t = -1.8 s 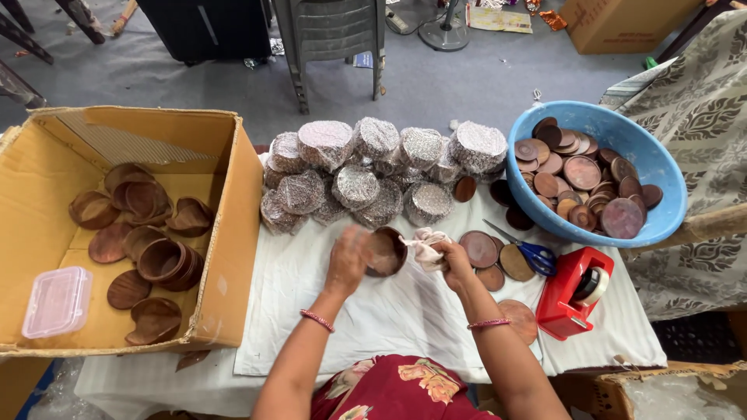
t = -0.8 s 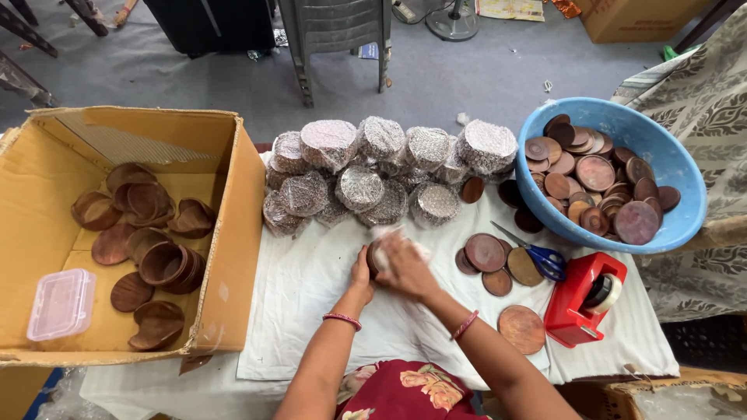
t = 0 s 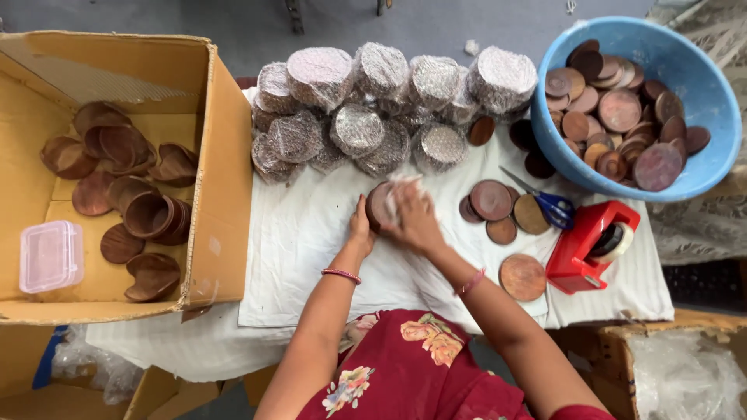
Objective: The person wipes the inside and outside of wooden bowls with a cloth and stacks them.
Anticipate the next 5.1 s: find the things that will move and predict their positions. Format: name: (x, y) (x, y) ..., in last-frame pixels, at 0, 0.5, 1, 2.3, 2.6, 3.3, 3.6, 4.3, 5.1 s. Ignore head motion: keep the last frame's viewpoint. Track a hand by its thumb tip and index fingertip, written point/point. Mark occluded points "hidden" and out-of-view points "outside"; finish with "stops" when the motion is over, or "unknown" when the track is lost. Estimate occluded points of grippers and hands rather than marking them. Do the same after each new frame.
round wooden bowl: (383, 208) (379, 211) (380, 216) (402, 211) (383, 218) (394, 228) (387, 205) (392, 214) (380, 216)
small white wiping cloth: (402, 195) (390, 189) (392, 198) (407, 179) (396, 188) (399, 197) (398, 245) (412, 207) (384, 216)
left hand: (361, 195)/(376, 199) (356, 200)/(375, 199) (359, 200)/(379, 199) (400, 204)/(409, 204) (362, 187)/(398, 187) (375, 197)/(385, 203) (344, 198)/(376, 188) (390, 191)/(369, 181) (366, 196)/(393, 185)
right hand: (380, 224)/(395, 185) (380, 227)/(382, 194) (378, 229)/(386, 196) (409, 185)/(407, 179) (383, 222)/(381, 206) (411, 182)/(400, 191) (425, 202)/(398, 193) (406, 200)/(402, 212) (389, 222)/(384, 196)

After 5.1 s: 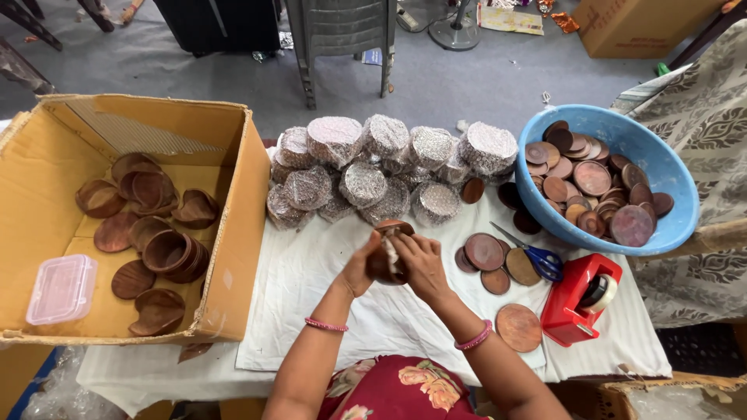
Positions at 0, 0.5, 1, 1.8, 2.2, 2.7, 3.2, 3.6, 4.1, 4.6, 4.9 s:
round wooden bowl: (389, 252) (392, 264) (389, 256) (392, 255) (404, 252) (405, 255) (394, 259) (407, 261) stops
small white wiping cloth: (392, 253) (390, 255) (391, 247) (388, 265) (400, 247) (407, 242) (402, 256) (405, 256) (408, 257) (407, 249) (405, 244)
left hand: (378, 232)/(402, 225) (378, 234)/(407, 235) (373, 239)/(394, 229) (369, 235)/(393, 223) (402, 267)/(392, 217) (402, 275)/(389, 217) (377, 236)/(402, 238) (417, 279)/(406, 222) (381, 242)/(400, 243) (407, 261)/(396, 228) (407, 257)/(393, 231)
right hand: (396, 260)/(393, 235) (393, 258)/(393, 251) (392, 255)/(389, 245) (396, 270)/(397, 262) (405, 250)/(403, 239) (408, 246)/(415, 235) (413, 273)/(409, 266) (395, 272)/(395, 260) (397, 277)/(391, 268) (396, 272)/(393, 273) (408, 253)/(401, 243)

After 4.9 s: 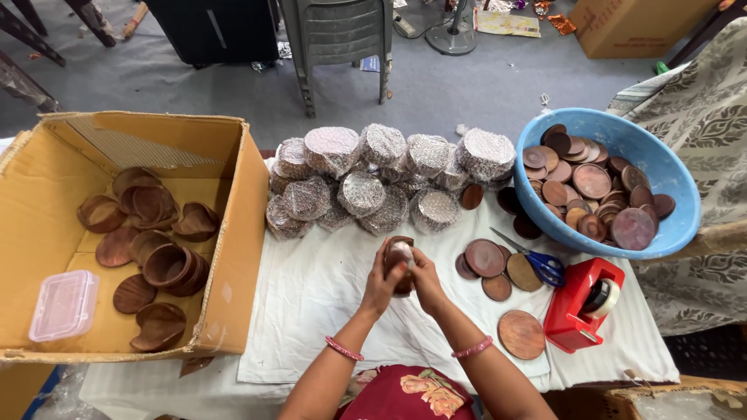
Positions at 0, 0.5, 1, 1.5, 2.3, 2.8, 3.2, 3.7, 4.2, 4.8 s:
small white wiping cloth: (402, 251) (403, 247) (400, 250) (407, 259) (393, 256) (400, 257) (395, 265) (387, 269) (401, 262) (388, 271)
left hand: (402, 264)/(388, 238) (373, 245)/(404, 247) (388, 263)/(389, 244) (392, 257)/(402, 252) (384, 250)/(391, 249) (459, 345)/(474, 310) unknown
right hand: (404, 260)/(398, 250) (377, 299)/(394, 256) (404, 252)/(400, 248) (409, 279)/(399, 265) (385, 279)/(390, 260) (390, 282)/(397, 257) (385, 283)/(402, 257) (380, 288)/(393, 267) (398, 273)/(403, 261) (400, 283)/(390, 277)

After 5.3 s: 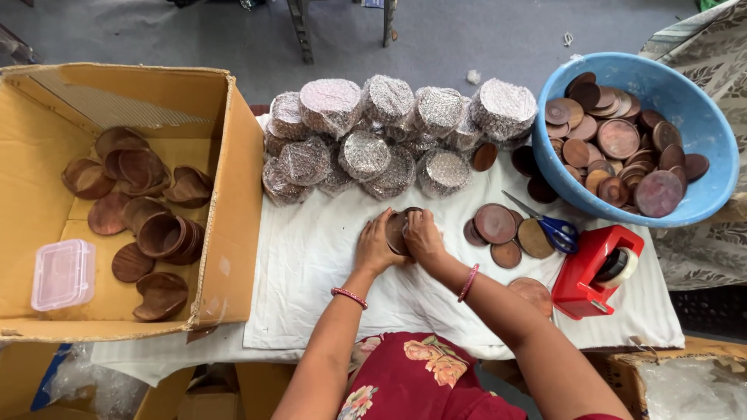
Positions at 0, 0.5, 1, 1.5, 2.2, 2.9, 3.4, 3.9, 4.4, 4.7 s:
round wooden bowl: (405, 232) (406, 236) (409, 227) (413, 228) (408, 230) (413, 231) (409, 234) (412, 233) (420, 228) (412, 228)
small white wiping cloth: (407, 228) (398, 218) (396, 216) (397, 228) (398, 244) (395, 227) (405, 238) (398, 234) (454, 225) (391, 224)
left hand: (411, 258)/(387, 208) (414, 260)/(387, 205) (415, 261)/(386, 204) (407, 250)/(387, 206) (416, 262)/(376, 202) (410, 252)/(387, 209) (418, 264)/(386, 211) (404, 253)/(384, 210) (417, 238)/(412, 230) (378, 220)/(398, 222)
right hand: (412, 234)/(417, 225) (399, 221)/(401, 213) (404, 246)/(404, 240) (399, 231)/(403, 225) (406, 248)/(402, 244) (400, 227)/(404, 218) (413, 246)/(414, 238) (408, 241)/(410, 229) (463, 211)/(473, 199) (383, 259)/(389, 228)

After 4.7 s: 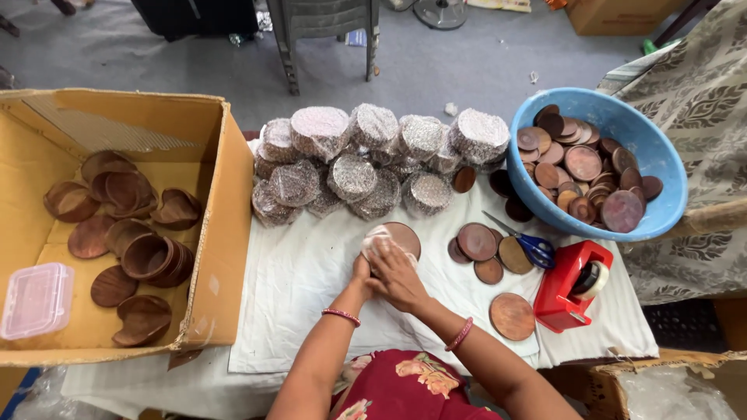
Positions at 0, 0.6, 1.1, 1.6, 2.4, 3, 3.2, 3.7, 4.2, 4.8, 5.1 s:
round wooden bowl: (397, 245) (395, 245) (394, 246) (393, 246) (384, 247) (389, 241) (391, 229) (398, 234) (392, 228) (386, 219) (391, 220)
small white wiping cloth: (377, 240) (379, 245) (372, 250) (378, 240) (390, 224) (394, 217) (401, 208) (401, 212) (393, 239) (392, 237) (406, 200)
left hand: (364, 237)/(383, 240) (356, 237)/(379, 242) (358, 236)/(379, 242) (355, 236)/(375, 240) (358, 235)/(377, 241) (370, 224)/(397, 222) (380, 224)/(403, 219) (409, 238)/(404, 238) (358, 217)/(383, 215) (354, 211)/(381, 208) (402, 220)/(408, 218)
right hand: (370, 275)/(374, 244) (376, 280)/(379, 243) (376, 279)/(375, 248) (377, 268)/(382, 232) (379, 255)/(386, 223) (395, 232)/(395, 221) (401, 228)/(402, 212) (410, 209)/(406, 203) (393, 264)/(402, 235) (392, 261)/(400, 237) (398, 225)/(400, 205)

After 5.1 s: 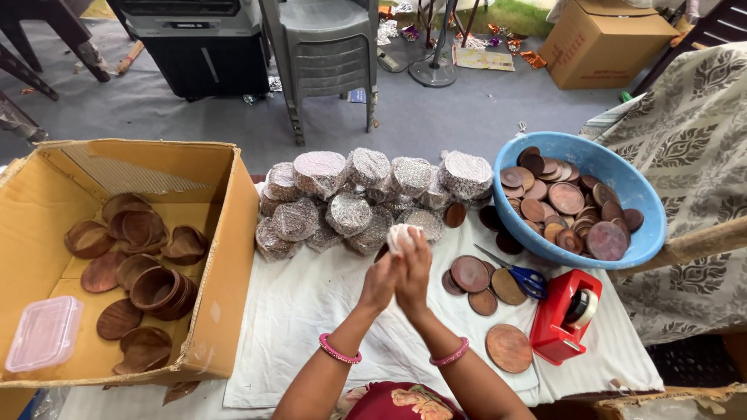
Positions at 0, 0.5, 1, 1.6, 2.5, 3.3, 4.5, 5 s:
small white wiping cloth: (402, 237) (401, 292) (406, 251) (393, 254) hidden hidden (387, 272) (385, 263)
left hand: (397, 255)/(405, 254) (353, 248)/(372, 242) (373, 254)/(384, 240) (366, 247)/(382, 232) (385, 270)/(393, 247) (398, 278)/(389, 234) (375, 255)/(395, 242) (378, 258)/(375, 230)
right hand: (395, 260)/(397, 241) (413, 260)/(396, 253) (423, 241)/(406, 256) (366, 297)/(391, 257) (394, 269)/(393, 252) (406, 269)/(403, 247) (394, 276)/(394, 265) (394, 279)/(387, 270)

